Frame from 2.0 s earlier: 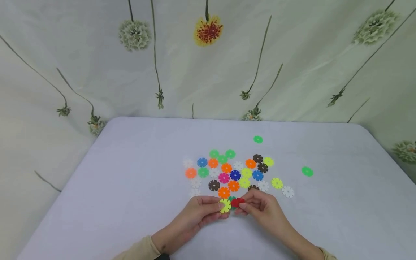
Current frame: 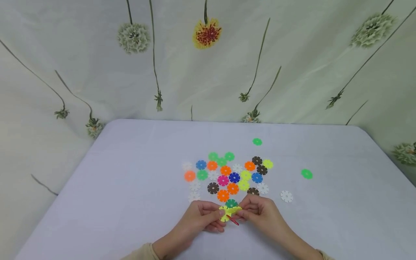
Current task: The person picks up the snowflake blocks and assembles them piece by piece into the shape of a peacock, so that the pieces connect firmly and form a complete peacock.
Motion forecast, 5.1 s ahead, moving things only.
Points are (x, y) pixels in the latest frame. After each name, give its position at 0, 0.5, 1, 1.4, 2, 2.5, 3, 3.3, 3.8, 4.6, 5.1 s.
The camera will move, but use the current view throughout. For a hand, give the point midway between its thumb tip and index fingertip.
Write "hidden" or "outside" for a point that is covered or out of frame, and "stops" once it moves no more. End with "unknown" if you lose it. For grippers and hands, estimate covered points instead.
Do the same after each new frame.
yellow snowflake block: (225, 214) (224, 213) (222, 205) (225, 210) (226, 215) (222, 206) (224, 208) (225, 212) (225, 221) (226, 213) (226, 216)
red snowflake block: (234, 220) (231, 217) (229, 214) (226, 223) (228, 228) (225, 218) (221, 220) (222, 225) (220, 235) (220, 225) (219, 228)
yellow snowflake block: (235, 210) (233, 211) (232, 207) (233, 218) (236, 222) (232, 213) (229, 218) (231, 223) (229, 233) (228, 226) (227, 229)
white snowflake block: (287, 196) (287, 196) (275, 193) (267, 191) (236, 210) (232, 203) (232, 210) (234, 215) (234, 224) stops
light blue snowflake block: (257, 178) (257, 178) (257, 178) (257, 178) (257, 178) (257, 178) (258, 179) (239, 198) (231, 215) (234, 211) (234, 213)
brown snowflake block: (261, 170) (261, 170) (261, 170) (261, 170) (261, 170) (261, 170) (261, 170) (261, 170) (261, 170) (263, 170) (237, 197)

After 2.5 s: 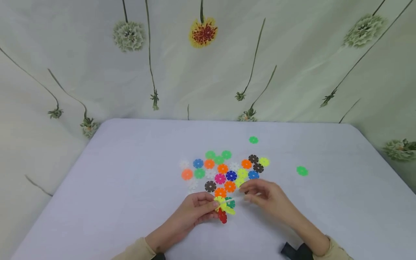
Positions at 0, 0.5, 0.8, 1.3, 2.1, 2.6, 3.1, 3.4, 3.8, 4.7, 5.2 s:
yellow snowflake block: (220, 204) (221, 206) (222, 210) (222, 219) (223, 211) (223, 214) (222, 219) (219, 216) (221, 220) (222, 233) (220, 227)
red snowflake block: (222, 216) (218, 218) (220, 223) (217, 232) (217, 223) (217, 226) (214, 228) (211, 226) (212, 229) (212, 239) (210, 234)
yellow snowflake block: (229, 210) (227, 215) (228, 220) (226, 231) (226, 224) (225, 227) (223, 232) (219, 230) (220, 234) (220, 248) (218, 242)
white snowflake block: (229, 200) (229, 207) (231, 212) (232, 222) (231, 219) (231, 221) (229, 226) (226, 224) (227, 229) (228, 243) (227, 237)
light blue snowflake block: (254, 176) (255, 177) (236, 195) (228, 212) (231, 208) (232, 210) (232, 216) (229, 213) (231, 218) (233, 233) (232, 226)
brown snowflake block: (258, 168) (258, 168) (258, 168) (258, 168) (260, 168) (234, 194) (228, 205) (229, 204) (227, 208) (228, 221) (228, 213)
left hand: (211, 203) (212, 204) (214, 206) (215, 215) (214, 208) (214, 209) (215, 214) (212, 212) (213, 216) (215, 224) (212, 220)
right hand: (235, 191) (245, 176) (231, 193) (225, 211) (249, 169) (229, 191) (223, 204) (224, 202) (222, 208) (224, 218) (223, 212)

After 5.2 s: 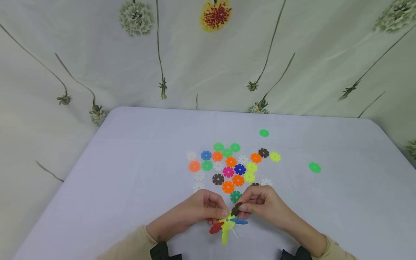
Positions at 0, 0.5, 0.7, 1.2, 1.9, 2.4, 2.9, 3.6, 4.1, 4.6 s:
yellow snowflake block: (228, 221) (228, 229) (228, 229) (227, 221) (226, 218) (227, 227) (226, 211) (192, 170) (166, 156) (164, 158)
red snowflake block: (216, 227) (217, 235) (216, 233) (215, 226) (214, 225) (216, 232) (216, 218) (190, 179) (166, 164) (162, 166)
yellow snowflake block: (225, 236) (225, 244) (224, 243) (223, 234) (223, 233) (224, 239) (224, 224) (197, 176) (172, 160) hidden
white snowflake block: (235, 233) (234, 240) (233, 240) (232, 233) (233, 230) (232, 238) (233, 221) hidden hidden hidden
light blue snowflake block: (240, 222) (240, 231) (239, 231) (239, 225) (238, 220) (239, 229) (237, 211) (197, 162) (170, 149) (164, 149)
brown snowflake block: (237, 209) (236, 219) (236, 222) (238, 214) (237, 208) (234, 219) (235, 202) (190, 159) (163, 149) hidden
left hand: (219, 214) (221, 221) (222, 220) (222, 214) (220, 210) (221, 216) (217, 201) (178, 167) (154, 155) (160, 161)
right hand: (230, 207) (230, 218) (232, 220) (233, 213) (233, 206) (229, 215) (234, 193) (255, 183) stops

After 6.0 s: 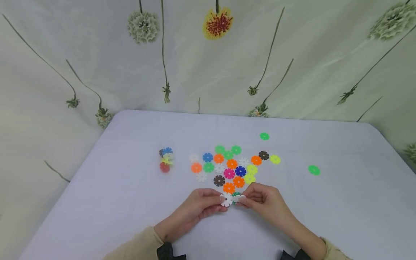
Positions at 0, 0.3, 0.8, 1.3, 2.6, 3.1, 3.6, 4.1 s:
white snowflake block: (226, 199) (226, 200) (225, 199) (224, 200) (220, 191) (224, 197) (230, 205) (224, 197)
left hand: (216, 197) (216, 197) (215, 198) (214, 198) (210, 191) (214, 198) (222, 206) (216, 199)

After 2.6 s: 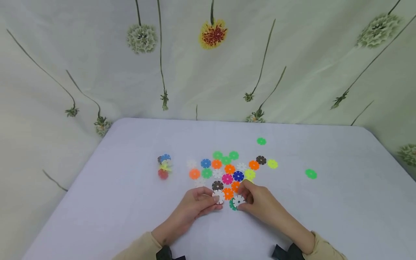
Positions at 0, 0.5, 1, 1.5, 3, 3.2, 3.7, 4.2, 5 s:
white snowflake block: (239, 201) (235, 205) (237, 210) (233, 204) (233, 207) stops
white snowflake block: (218, 196) (222, 202) (228, 211) (222, 203) stops
brown snowflake block: (254, 192) (254, 192) (254, 192) hidden (245, 195) (247, 195) (250, 195) (234, 200) (234, 198)
left hand: (209, 197) (213, 204) (220, 212) (215, 205) stops
right hand: (229, 201) (227, 201) (226, 202) (226, 200) (235, 196) (236, 196) (239, 195) (228, 200) (228, 200)

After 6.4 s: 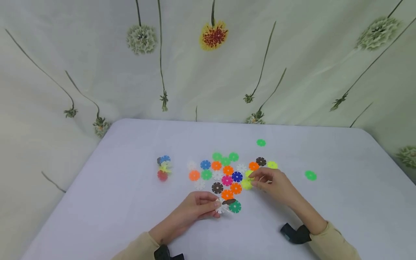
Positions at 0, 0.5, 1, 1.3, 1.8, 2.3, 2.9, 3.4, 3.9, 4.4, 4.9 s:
white snowflake block: (228, 212) (224, 228) (218, 234) stops
white snowflake block: (220, 207) (219, 221) (215, 225) stops
brown snowflake block: (229, 201) (230, 224) (226, 229) stops
yellow snowflake block: (247, 184) (249, 185) (250, 186) (250, 186) (250, 186) (232, 188) (229, 189) (226, 191) (224, 191) (228, 202) (228, 206)
white snowflake block: (199, 185) (199, 185) (198, 185) (198, 185) (197, 184) (214, 190) (218, 192) (218, 194) (216, 191) (219, 197) (219, 202)
dark green snowflake block: (235, 207) (235, 207) (235, 207) (235, 207) (235, 207) (235, 207) (235, 207) (235, 207) (236, 204) (229, 192) (227, 197)
left hand: (212, 202) (212, 215) (199, 192) (192, 186) (193, 185) (205, 187) (209, 189) (210, 189) (208, 188) (211, 194) (212, 198)
right hand: (238, 185) (239, 185) (240, 187) (240, 187) (241, 186) (226, 191) (223, 192) (220, 194) (225, 204) (226, 192) (223, 198)

